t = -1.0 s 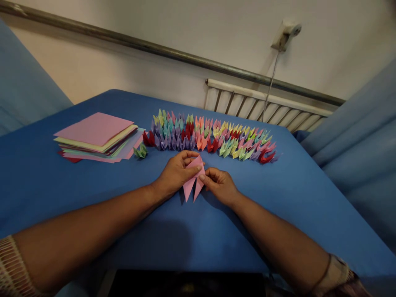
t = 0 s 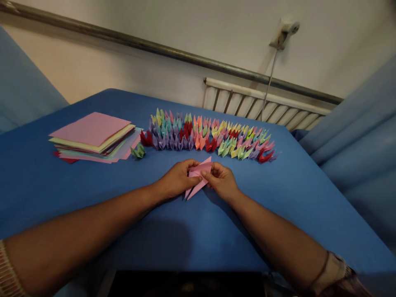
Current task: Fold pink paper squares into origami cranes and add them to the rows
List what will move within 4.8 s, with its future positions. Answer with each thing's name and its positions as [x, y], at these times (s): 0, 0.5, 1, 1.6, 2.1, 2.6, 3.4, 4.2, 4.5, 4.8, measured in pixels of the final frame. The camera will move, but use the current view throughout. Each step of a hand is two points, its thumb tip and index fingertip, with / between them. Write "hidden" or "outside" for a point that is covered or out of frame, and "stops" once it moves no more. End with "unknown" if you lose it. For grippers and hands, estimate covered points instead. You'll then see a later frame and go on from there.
left hand: [204, 179]/[204, 172] [199, 168]/[201, 170] [201, 162]/[196, 163] [207, 170]/[200, 168] [207, 171]/[205, 168] [206, 180]/[206, 171] [203, 177]/[204, 179] [206, 179]/[201, 181] stops
right hand: [200, 170]/[206, 174] [200, 171]/[204, 173] [204, 166]/[207, 175] [209, 163]/[211, 168] [213, 160]/[211, 171] [213, 161]/[212, 169] [213, 165]/[212, 166] [222, 191]/[212, 180] stops

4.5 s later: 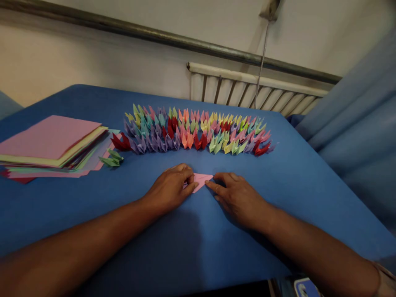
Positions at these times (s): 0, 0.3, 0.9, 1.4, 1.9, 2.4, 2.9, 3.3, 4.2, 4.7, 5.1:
left hand: [197, 183]/[191, 188] [197, 183]/[192, 188] [197, 183]/[191, 187] [197, 184]/[191, 187] [197, 184]/[192, 184] [196, 181]/[196, 180] [195, 182]/[193, 184] [196, 182]/[193, 186] [194, 183]/[193, 186] [196, 185]/[194, 187] [199, 182]/[203, 179]
right hand: [217, 196]/[205, 183] [218, 195]/[204, 183] [217, 196]/[207, 181] [216, 195]/[209, 180] [216, 194]/[214, 176] [213, 193]/[204, 178] [213, 195]/[209, 179] [214, 195]/[211, 181] [206, 195]/[215, 172] [207, 197]/[210, 176] [211, 197]/[212, 176]

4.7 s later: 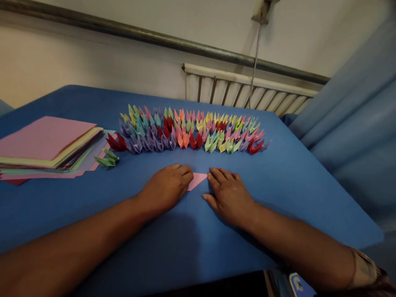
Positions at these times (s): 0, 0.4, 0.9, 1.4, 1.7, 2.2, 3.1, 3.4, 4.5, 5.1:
left hand: [192, 184]/[190, 186] [195, 180]/[199, 178] [192, 180]/[192, 181] [191, 181]/[193, 180] [192, 183]/[193, 183] [197, 184]/[193, 182] [196, 181]/[190, 184] [195, 180]/[190, 184] [190, 181]/[190, 182] [194, 182]/[195, 171]
right hand: [203, 195]/[206, 174] [207, 194]/[207, 174] [207, 195]/[204, 177] [197, 201]/[203, 175] [203, 193]/[213, 172] [207, 195]/[205, 180] [207, 196]/[199, 179] [206, 195]/[203, 178] [206, 186]/[208, 172] [196, 178]/[200, 173]

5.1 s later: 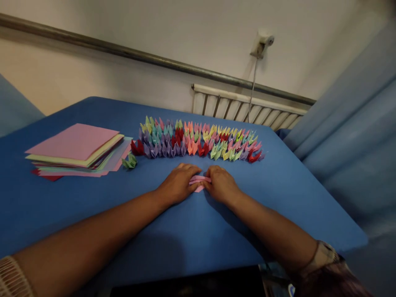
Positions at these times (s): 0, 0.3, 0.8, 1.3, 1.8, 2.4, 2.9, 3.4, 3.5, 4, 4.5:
left hand: [202, 184]/[203, 175] [202, 185]/[203, 176] [205, 175]/[203, 179] [205, 178]/[200, 181] [203, 178]/[199, 180] [205, 179]/[202, 180] [196, 178]/[197, 169] [196, 187]/[202, 183] stops
right hand: [203, 181]/[207, 177] [203, 185]/[209, 183] [203, 178]/[208, 176] [208, 172]/[207, 175] [210, 170]/[206, 176] [208, 167]/[209, 176] [209, 173]/[212, 181] [213, 179]/[215, 181] [216, 179]/[219, 180] [208, 182]/[202, 182] [210, 188]/[205, 183]

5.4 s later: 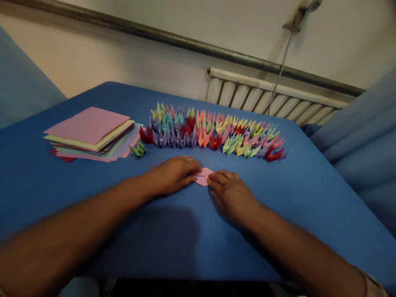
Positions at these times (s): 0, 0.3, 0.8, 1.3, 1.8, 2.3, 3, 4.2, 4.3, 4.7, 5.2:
partly folded pink paper crane: [204, 177] [202, 176] [201, 176] [201, 176] [203, 174] [209, 176] [209, 180] stops
left hand: [197, 176]/[200, 174] [189, 173]/[193, 168] [183, 174]/[184, 175] [185, 173]/[182, 176] [193, 167]/[188, 169] [203, 169]/[199, 169] [201, 168]/[201, 171] stops
right hand: [212, 190]/[205, 182] [212, 189]/[207, 182] [211, 190]/[206, 182] [209, 187]/[203, 173] [209, 181]/[205, 172] [209, 173]/[204, 164] [210, 172]/[205, 175] [214, 169]/[209, 173] [212, 170]/[210, 175] [210, 173]/[212, 176] [210, 173]/[212, 177]

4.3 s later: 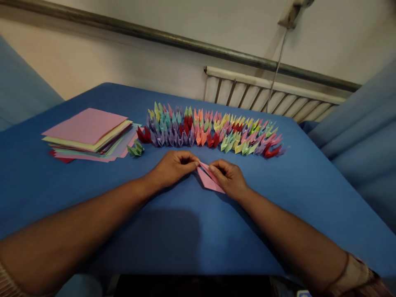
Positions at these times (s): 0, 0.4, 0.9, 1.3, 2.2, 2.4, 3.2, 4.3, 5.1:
partly folded pink paper crane: [210, 177] [211, 179] [210, 178] [211, 179] [205, 172] [203, 172] stops
left hand: [200, 164]/[200, 167] [203, 167]/[201, 167] [202, 166]/[201, 169] [204, 171]/[205, 164] [194, 161]/[191, 164] [187, 162]/[186, 164] [197, 178]/[201, 180] [200, 180]/[202, 179] [200, 174]/[202, 178]
right hand: [210, 168]/[209, 173] [208, 171]/[210, 174] [208, 171]/[210, 175] [209, 170]/[210, 174] [212, 169]/[211, 162] [213, 171]/[208, 168] [213, 178]/[209, 177] [206, 177]/[206, 178] [203, 176]/[203, 177]

